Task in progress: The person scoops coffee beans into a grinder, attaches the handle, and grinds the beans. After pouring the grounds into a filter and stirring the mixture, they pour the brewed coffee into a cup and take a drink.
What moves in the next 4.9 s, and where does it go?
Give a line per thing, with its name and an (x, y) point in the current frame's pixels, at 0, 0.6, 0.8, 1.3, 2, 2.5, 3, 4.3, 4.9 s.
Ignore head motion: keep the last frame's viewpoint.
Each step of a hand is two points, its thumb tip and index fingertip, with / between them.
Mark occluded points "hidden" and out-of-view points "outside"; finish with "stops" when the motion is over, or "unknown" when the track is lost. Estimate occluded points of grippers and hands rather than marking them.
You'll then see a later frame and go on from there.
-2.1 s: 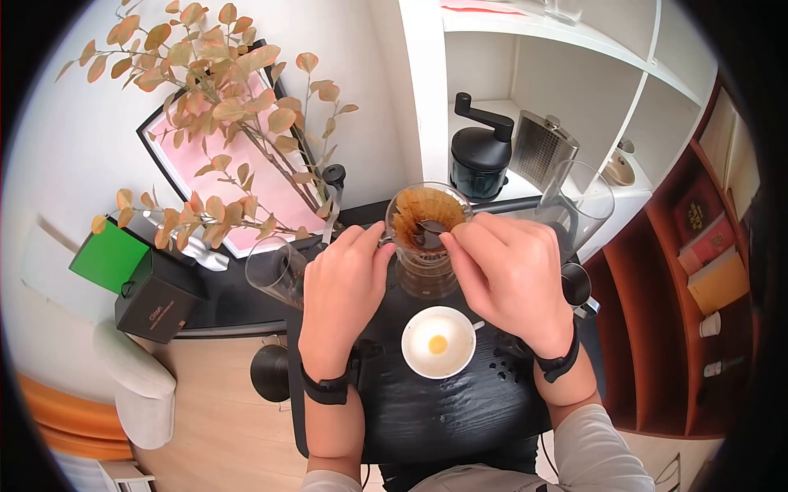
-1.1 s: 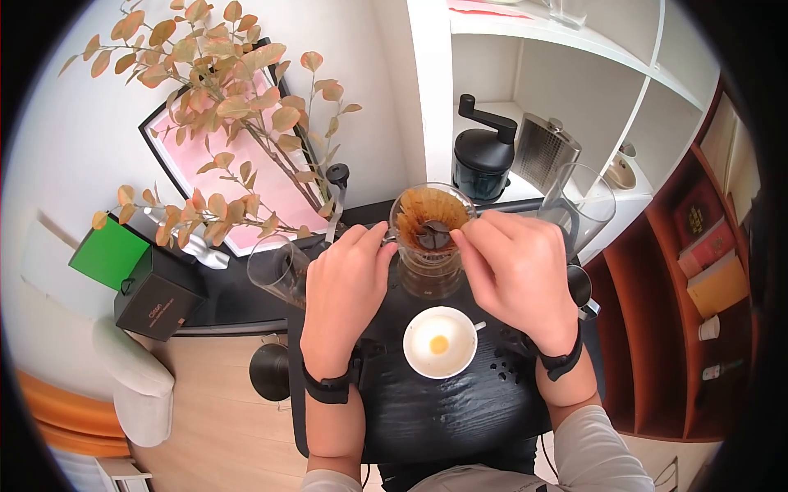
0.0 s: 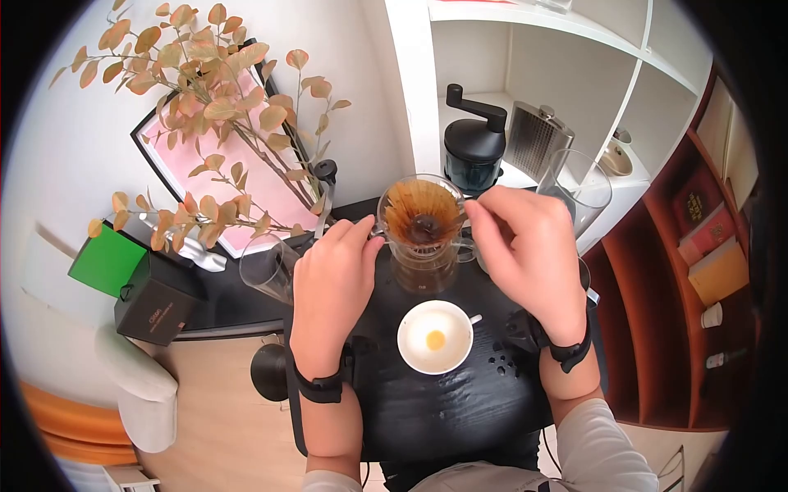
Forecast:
left hand: (375, 239)/(370, 219) (376, 244)/(371, 224) (376, 243)/(371, 220) (379, 245)/(371, 226) (378, 247)/(371, 223) (379, 248)/(373, 222) (380, 249)/(373, 222) (382, 254)/(373, 230) (382, 256)/(372, 230)
right hand: (474, 206)/(489, 221) (484, 196)/(499, 213) (485, 193)/(499, 208) (480, 197)/(496, 213) stops

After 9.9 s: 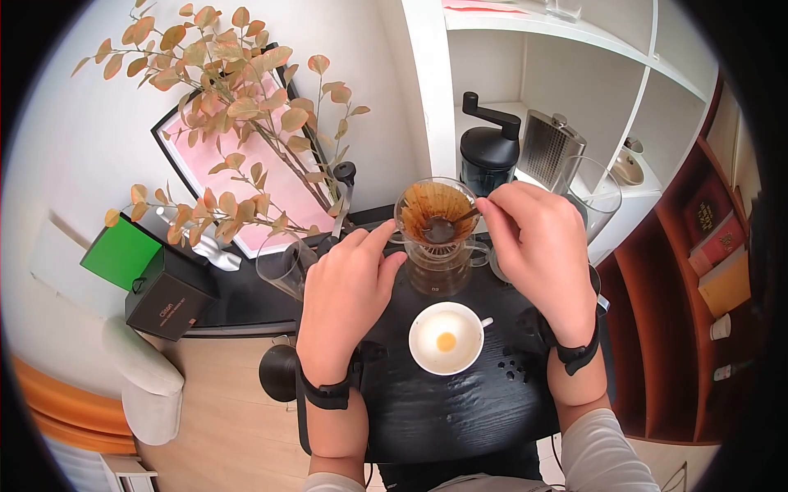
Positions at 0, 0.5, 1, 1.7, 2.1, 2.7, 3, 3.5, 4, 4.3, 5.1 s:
left hand: (398, 257)/(390, 228) (398, 258)/(390, 226) (398, 259)/(390, 227) (397, 257)/(390, 223) (398, 259)/(390, 227) (398, 259)/(390, 227) (396, 258)/(389, 227) (392, 248)/(385, 222) (393, 248)/(386, 222) (393, 243)/(386, 219) (394, 239)/(389, 214)

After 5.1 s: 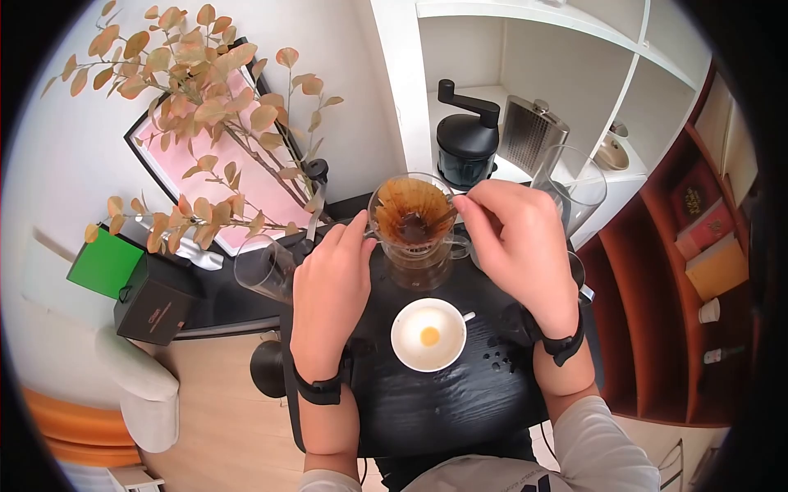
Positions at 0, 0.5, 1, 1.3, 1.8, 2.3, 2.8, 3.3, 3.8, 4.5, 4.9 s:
small dark metal spoon: (447, 215) (456, 204) (457, 197) (448, 195) (449, 192) (447, 220) (442, 217) (448, 225) (451, 204) (449, 217) (445, 219)
left hand: (369, 241)/(363, 215) (360, 233)/(363, 210) (371, 223)/(377, 233) (360, 222)/(373, 242) (360, 223)/(369, 249) (364, 226)/(374, 250) (362, 229)/(372, 253) stops
right hand: (467, 197)/(480, 211) (475, 187)/(486, 199) (478, 182)/(489, 198) (477, 176)/(489, 190) (476, 174)/(487, 186) (471, 221)/(478, 230) (467, 221)/(478, 231) (472, 225)/(480, 237) (487, 208)/(490, 216) (472, 226)/(485, 230) (471, 228)/(488, 233)

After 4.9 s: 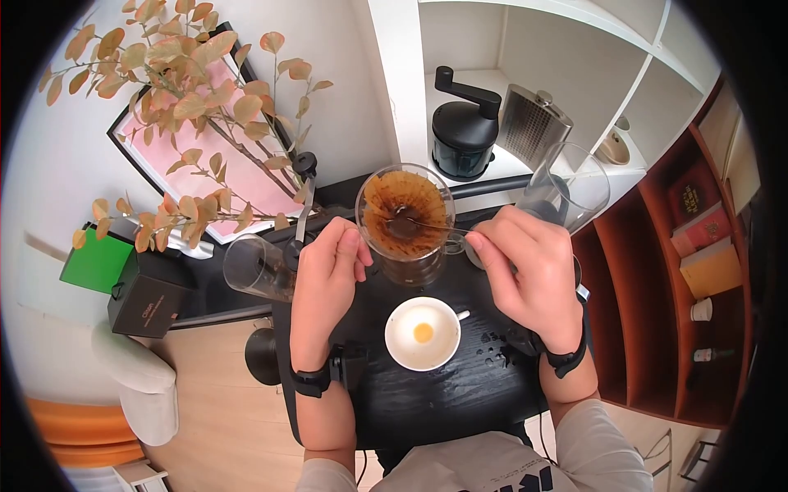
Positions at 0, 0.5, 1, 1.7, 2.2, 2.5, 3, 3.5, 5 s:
small dark metal spoon: (442, 228) (434, 237) (428, 219) (429, 222) (427, 225) (434, 232) (440, 233) (443, 223) (436, 220)
left hand: (353, 227)/(360, 250) (351, 222)/(359, 249) (352, 221)/(363, 246) (347, 230)/(352, 225) (353, 243)/(345, 229) (343, 240)/(332, 229) (346, 239)/(336, 227) (356, 240)/(346, 220) (361, 244)/(352, 224)
right hand: (469, 237)/(487, 244) (454, 246)/(465, 240) (455, 224)/(462, 218) (444, 218)/(457, 218) (449, 218)/(458, 217) (463, 219)/(472, 218) (479, 226)/(481, 219) (480, 225)/(484, 220) (472, 220)/(473, 215)

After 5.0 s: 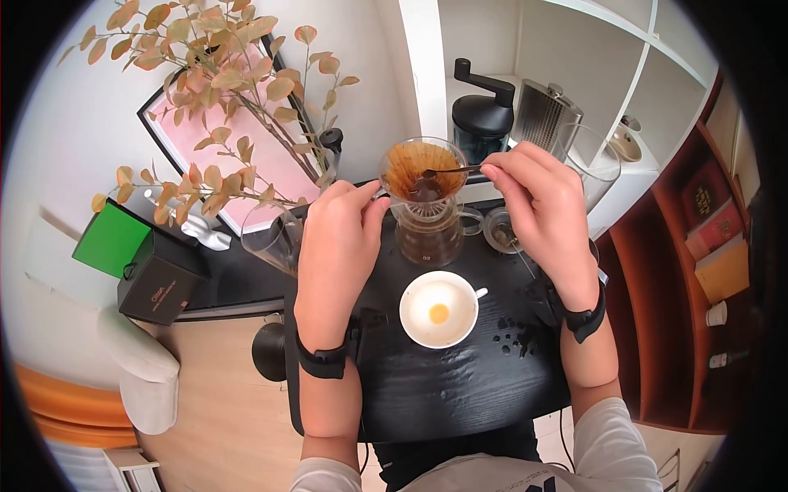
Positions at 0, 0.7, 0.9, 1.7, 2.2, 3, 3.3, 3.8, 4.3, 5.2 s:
small dark metal spoon: (456, 170) (456, 169) (452, 169) (449, 180) (451, 182) (455, 172) (454, 189) (457, 187) (454, 189) (452, 176)
right hand: (490, 170)/(490, 166) (491, 167)/(491, 164) (487, 170)/(487, 167) (478, 185)/(479, 178) (479, 186)/(479, 181) (490, 170)/(490, 171) (483, 181)/(487, 180) (483, 177)/(488, 177) (476, 183)/(482, 185) (479, 177)/(485, 178)

